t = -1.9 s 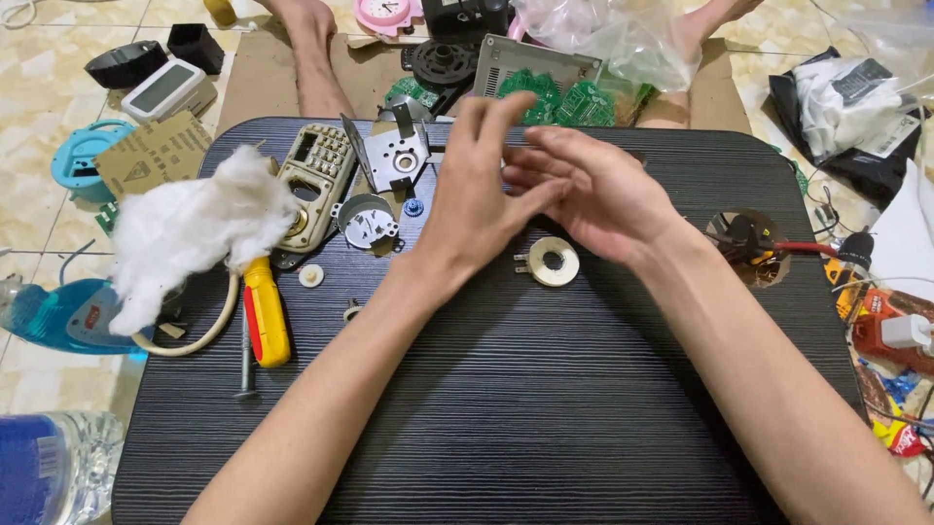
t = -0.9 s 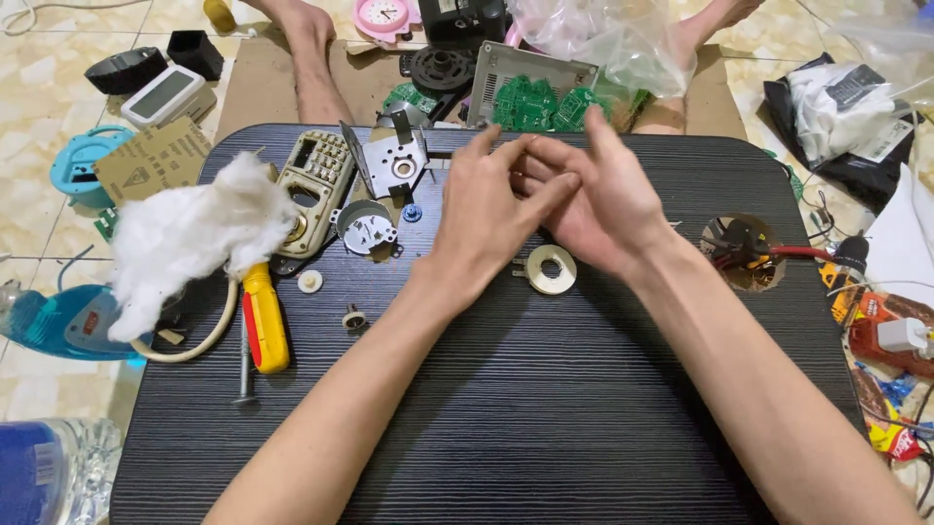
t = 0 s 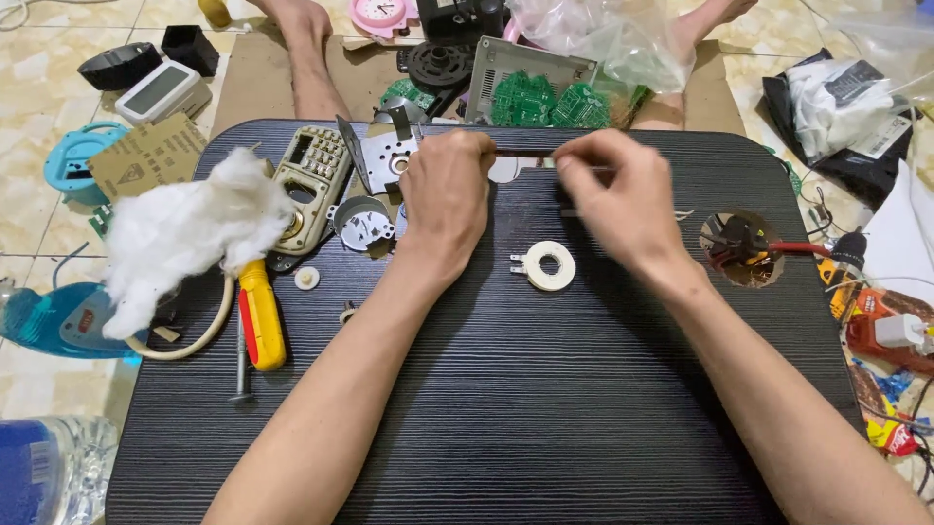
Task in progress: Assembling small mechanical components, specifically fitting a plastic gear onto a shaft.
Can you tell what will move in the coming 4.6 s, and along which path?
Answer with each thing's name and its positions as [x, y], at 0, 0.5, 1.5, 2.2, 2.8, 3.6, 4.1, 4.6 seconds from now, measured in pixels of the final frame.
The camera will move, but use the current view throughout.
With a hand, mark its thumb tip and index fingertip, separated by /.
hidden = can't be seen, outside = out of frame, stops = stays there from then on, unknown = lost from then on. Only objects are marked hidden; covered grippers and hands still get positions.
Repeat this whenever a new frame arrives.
cream plastic coil bobbin with two metal terminals: [549, 265] [549, 265] [554, 235] stops
left hand: [488, 155]/[503, 150] [497, 181]/[512, 152] [495, 176]/[510, 166] [473, 146]/[493, 135] [460, 175]/[493, 172] [454, 141]/[482, 127] [474, 159]/[487, 126] [491, 168]/[502, 163]
right hand: [558, 167]/[552, 156] [537, 173]/[537, 177] [543, 163]/[534, 178] [569, 199]/[551, 189] [553, 163]/[548, 160] [536, 156]/[532, 156] [493, 176]/[488, 175] [575, 158]/[568, 152]

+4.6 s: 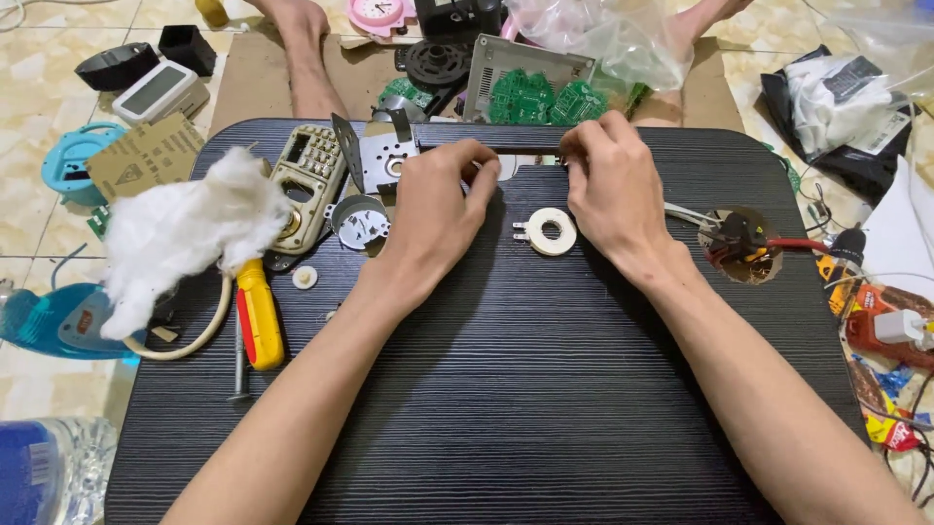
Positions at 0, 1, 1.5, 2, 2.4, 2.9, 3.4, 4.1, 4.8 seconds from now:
cream plastic coil bobbin with two metal terminals: [550, 230] [546, 223] [527, 206] [515, 186] [508, 182] stops
left hand: [489, 167]/[500, 162] [560, 242]/[528, 214] [528, 215]/[521, 193] [517, 199]/[526, 173] [508, 196]/[517, 171] [508, 198]/[518, 161] stops
right hand: [573, 157]/[566, 151] [548, 196]/[543, 197] [614, 124]/[601, 123] [528, 209]/[531, 200] [584, 149]/[565, 159] [588, 136]/[573, 146] [561, 165]/[549, 165] [513, 193]/[522, 209] [504, 196]/[519, 207]

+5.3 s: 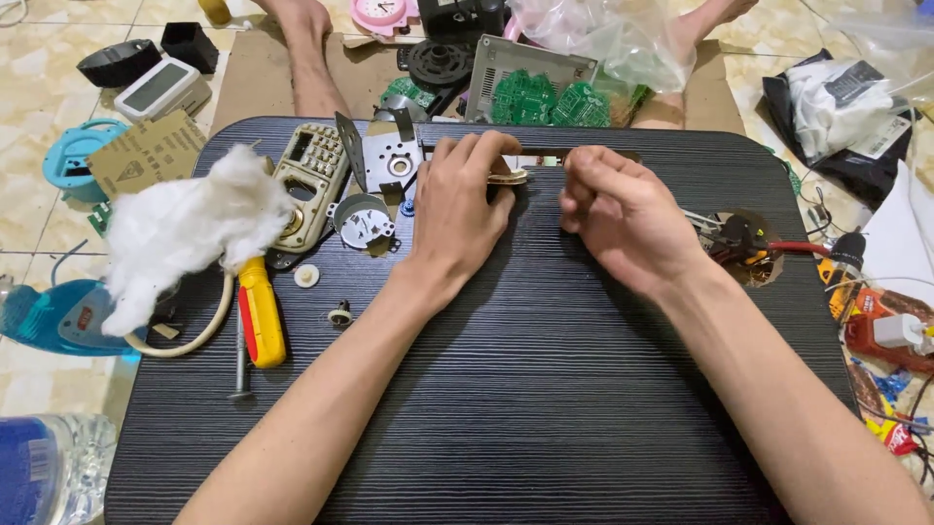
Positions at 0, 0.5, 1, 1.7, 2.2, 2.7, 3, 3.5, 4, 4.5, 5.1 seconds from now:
cream plastic coil bobbin with two metal terminals: [506, 176] [502, 162] [494, 152] [498, 181] [500, 178] [506, 167] [507, 160] [515, 176] [502, 177] [498, 179] [505, 187]
fine copper wire: hidden hidden [577, 162] hidden hidden hidden hidden hidden [549, 151] [523, 160] hidden
left hand: [504, 191]/[516, 150] [511, 172]/[508, 153] [499, 149]/[491, 120] [495, 180]/[511, 149] [494, 182]/[514, 153] [498, 174]/[506, 145] [508, 164]/[503, 137] [522, 178]/[519, 145] [510, 188]/[512, 145] [502, 188]/[507, 137] [511, 200]/[526, 147]
right hand: [577, 150]/[569, 160] [592, 152]/[594, 159] [615, 145]/[609, 131] [604, 138]/[602, 117] [582, 150]/[564, 149] [599, 155]/[611, 119] [546, 182]/[541, 154] [547, 170]/[543, 169] [622, 121]/[613, 120] [540, 201]/[536, 163] [602, 133]/[585, 138]

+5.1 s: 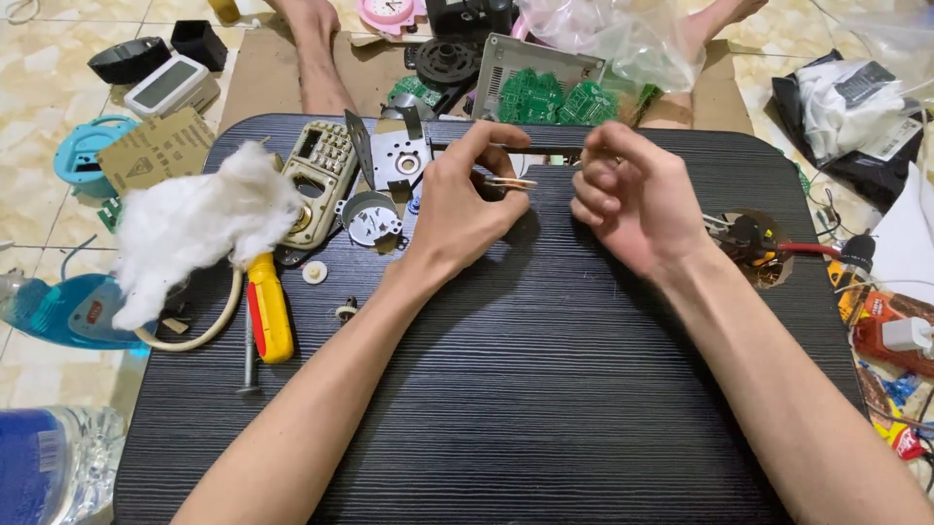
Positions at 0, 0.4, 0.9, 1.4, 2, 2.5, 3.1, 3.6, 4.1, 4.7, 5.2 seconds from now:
right hand: [607, 129]/[589, 134] [574, 133]/[564, 153] [568, 158]/[565, 135] [647, 100]/[626, 111] [572, 123]/[573, 132] [552, 192]/[552, 160] [646, 78]/[610, 81] [575, 111]/[581, 113] [541, 208]/[536, 168] [626, 86]/[605, 98] [568, 119]/[579, 101]

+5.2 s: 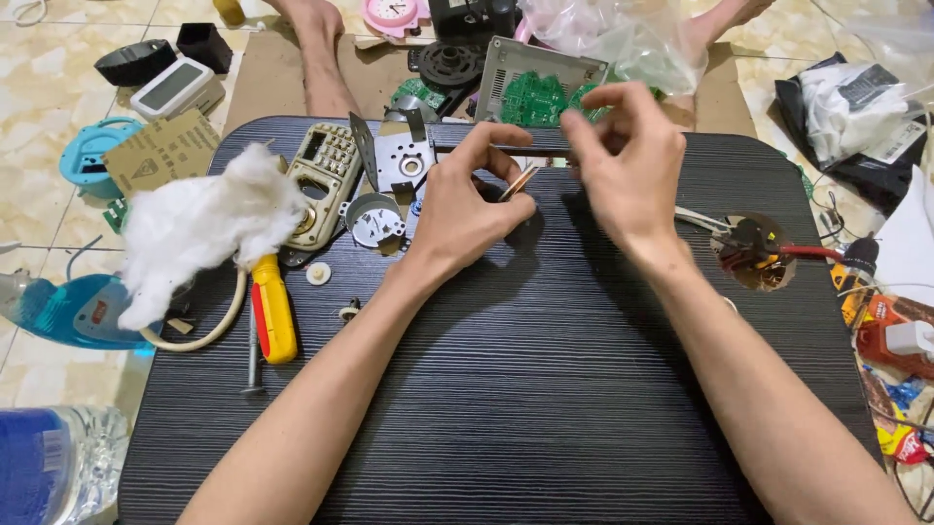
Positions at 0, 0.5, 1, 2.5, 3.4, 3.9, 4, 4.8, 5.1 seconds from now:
cream plastic coil bobbin with two metal terminals: [518, 184] [513, 187] [515, 191] [512, 179] [516, 173] [526, 180] [530, 181] [511, 169] [504, 164]
left hand: [519, 203]/[530, 142] [517, 197]/[523, 138] [519, 203]/[525, 142] [524, 191]/[519, 175] [535, 182]/[517, 173] [542, 179]/[525, 164] [546, 178]/[526, 163] [513, 180]/[515, 139] [506, 168]/[505, 135]
right hand: [571, 119]/[582, 102] [557, 196]/[547, 152] [638, 74]/[610, 83] [605, 80]/[590, 83] [594, 159]/[546, 176] [603, 126]/[576, 121] [605, 125]/[580, 116] [588, 156]/[558, 158] [572, 181]/[557, 196]

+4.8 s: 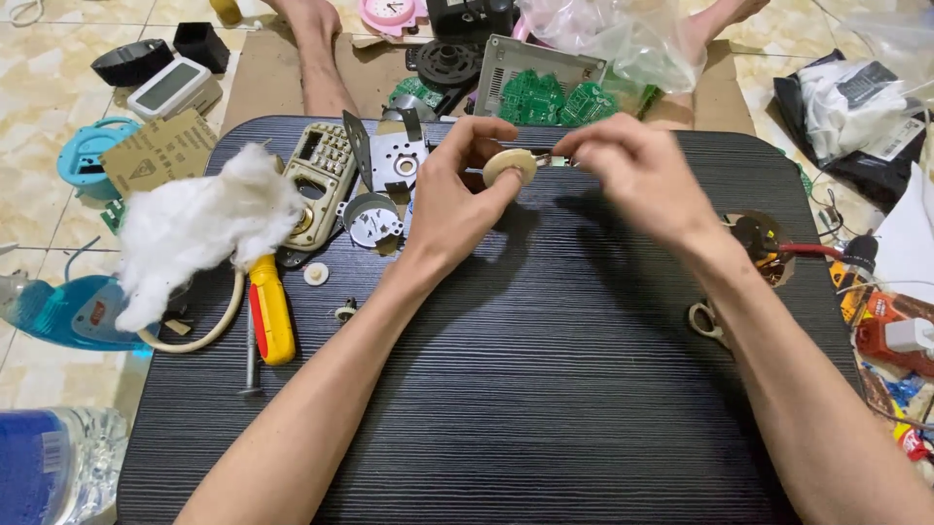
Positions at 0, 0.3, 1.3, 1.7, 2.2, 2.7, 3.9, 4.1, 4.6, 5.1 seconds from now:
cream plastic coil bobbin with two metal terminals: [509, 168] [503, 162] [503, 164] [505, 164] [504, 163] [483, 152] [501, 183] [503, 179] [509, 178] [517, 172]
left hand: [512, 178]/[514, 137] [504, 166]/[504, 133] [500, 163]/[500, 135] [501, 163]/[503, 134] [504, 161]/[502, 132] [481, 150]/[481, 119] [501, 179]/[520, 147] [504, 177]/[522, 141] [506, 177]/[523, 145] [514, 167]/[525, 134]
right hand: [587, 154]/[557, 156] [571, 179]/[556, 194] [536, 198]/[520, 182] [588, 144]/[568, 146] [636, 107]/[613, 99] [648, 135]/[631, 147] [558, 144]/[545, 145] [553, 159]/[538, 163] [536, 175]/[532, 171] [552, 164]/[534, 172]

